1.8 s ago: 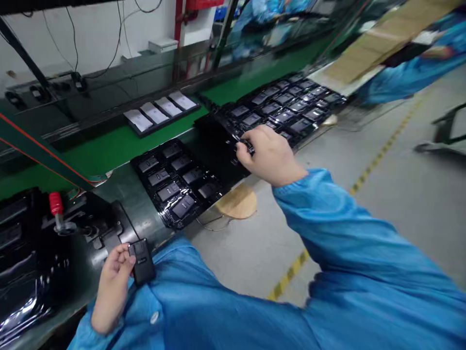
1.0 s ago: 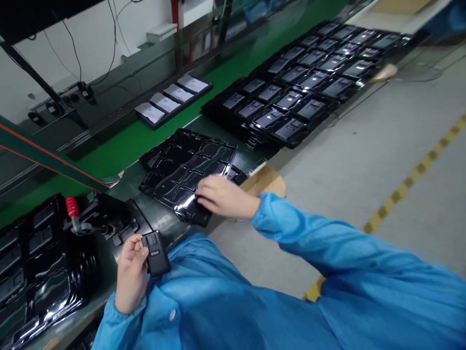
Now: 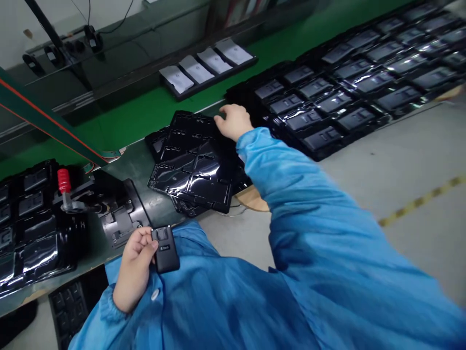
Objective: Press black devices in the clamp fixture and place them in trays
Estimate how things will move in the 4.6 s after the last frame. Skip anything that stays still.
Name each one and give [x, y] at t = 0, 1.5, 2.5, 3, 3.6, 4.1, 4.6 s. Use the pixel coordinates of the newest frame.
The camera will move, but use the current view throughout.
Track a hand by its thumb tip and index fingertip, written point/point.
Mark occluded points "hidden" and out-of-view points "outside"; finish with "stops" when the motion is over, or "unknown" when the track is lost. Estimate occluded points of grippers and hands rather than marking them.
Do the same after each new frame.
black rectangular device: [165, 249] [172, 216] [187, 209] [184, 224] [186, 208] [181, 208] [185, 213]
left hand: [155, 239]/[152, 233] [165, 208]/[161, 204] [181, 201]/[174, 193] [177, 211]/[174, 205] [178, 199]/[175, 190] [174, 203]/[171, 191] [175, 219]/[177, 204]

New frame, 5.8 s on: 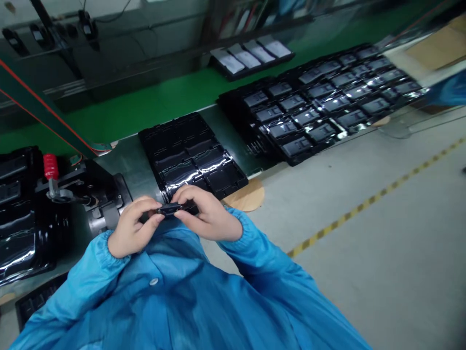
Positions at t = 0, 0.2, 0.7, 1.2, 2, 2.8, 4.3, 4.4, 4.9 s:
black plastic tray: [193, 158] [193, 158] [193, 158] [185, 166] [190, 166] [186, 165] stops
black rectangular device: [169, 210] [169, 207] [181, 178] [189, 123] stops
left hand: [160, 217]/[161, 207] [162, 214]/[161, 205] [164, 197]/[158, 177] [189, 215]/[185, 192] [171, 187]/[159, 172] [172, 185]/[159, 171] [170, 206]/[161, 190] [165, 219]/[164, 207] [21, 291]/[28, 288]
right hand: [177, 214]/[179, 207] [176, 211]/[177, 204] [191, 167]/[195, 163] [198, 117]/[201, 117] [220, 151]/[215, 142] [219, 146]/[212, 145] [220, 154]/[218, 150] [206, 170]/[203, 166] [120, 265]/[114, 271]

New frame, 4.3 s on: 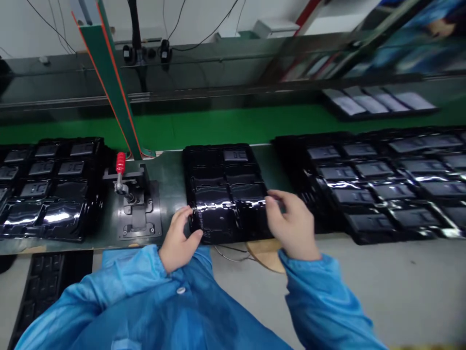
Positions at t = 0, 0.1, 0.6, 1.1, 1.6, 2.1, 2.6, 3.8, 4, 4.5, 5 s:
black rectangular device: [71, 168] [71, 168] [71, 168] [78, 166] [77, 162] [84, 208] [129, 232] [138, 223] stops
left hand: [197, 230]/[193, 211] [190, 242]/[193, 230] [68, 251]/[72, 251] [70, 172]/[77, 160] [74, 170]/[79, 157] [81, 219]/[83, 202] [127, 241]/[128, 225] [137, 228]/[136, 214] stops
right hand: [269, 200]/[267, 194] [251, 212]/[248, 206] [137, 267]/[131, 270] [131, 270]/[127, 273] [136, 275]/[132, 277] [126, 272]/[118, 261] [134, 259]/[128, 237] [142, 225]/[140, 211] stops

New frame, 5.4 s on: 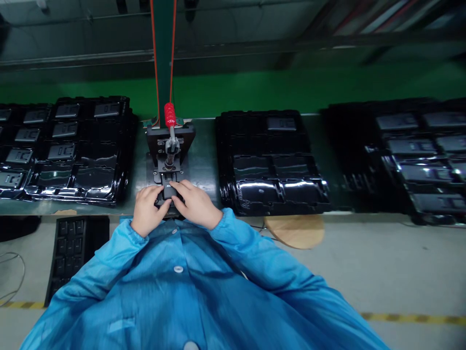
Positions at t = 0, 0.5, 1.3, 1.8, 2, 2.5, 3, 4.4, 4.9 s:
red-handled clamp lever: [170, 115] [170, 115] [170, 115] [170, 115] [170, 115] [170, 115] [170, 115] [162, 192] [168, 188]
left hand: [168, 199]/[165, 188] [168, 199]/[165, 188] [168, 199]/[165, 184] [168, 198]/[165, 183] [168, 198]/[165, 184] [166, 199]/[165, 185] [166, 199]/[165, 186] [173, 212]/[170, 182] unknown
right hand: [175, 197]/[170, 183] [174, 197]/[170, 183] [174, 196]/[170, 183] [174, 196]/[170, 184] [175, 197]/[171, 183] [173, 199]/[171, 184] [173, 199]/[171, 184] [148, 198]/[154, 198] unknown

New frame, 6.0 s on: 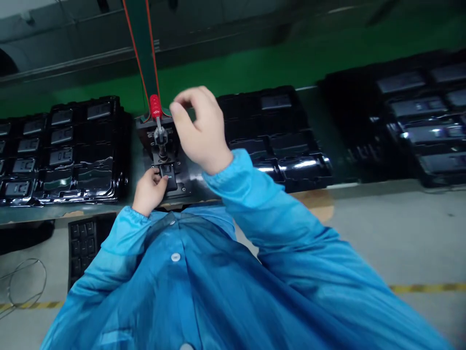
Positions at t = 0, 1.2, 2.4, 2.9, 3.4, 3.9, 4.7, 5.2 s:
black rectangular device: [168, 178] [188, 205] [279, 122] stops
black rectangular device: [61, 156] [61, 156] [61, 156] [61, 156] [65, 156] [67, 154] [65, 161] [130, 197]
left hand: [165, 176]/[162, 172] [198, 196]/[189, 184] [131, 234]/[132, 225] [57, 166]/[58, 158] [66, 163]/[68, 149] [62, 163]/[68, 152] [60, 168]/[65, 152] [128, 207]/[127, 190]
right hand: [173, 103]/[172, 115] [204, 195]/[205, 188] unknown

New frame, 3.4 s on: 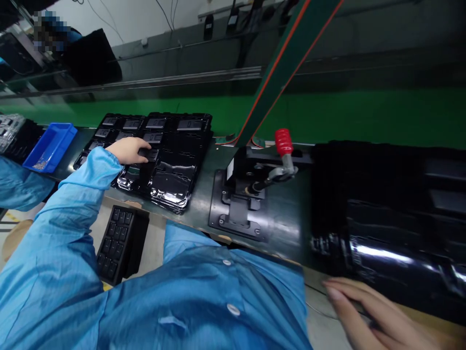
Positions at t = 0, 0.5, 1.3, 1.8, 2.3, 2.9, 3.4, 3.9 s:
black rectangular device: [147, 154] [149, 153] [155, 161] [206, 219] [235, 234] [229, 232] [222, 226] [225, 222]
left hand: [146, 160]/[150, 148] [144, 159]/[149, 151] [148, 166]/[156, 153] [201, 229]/[205, 211] [231, 242]/[229, 224] [229, 246]/[226, 222] [173, 190]/[174, 180] [157, 171]/[157, 164]
right hand: [326, 291]/[320, 291] [291, 288]/[285, 288] [260, 273]/[256, 275] [224, 270]/[218, 252] [238, 265]/[233, 239] [244, 246]/[241, 240] [225, 223]/[221, 229] [227, 219]/[225, 227]

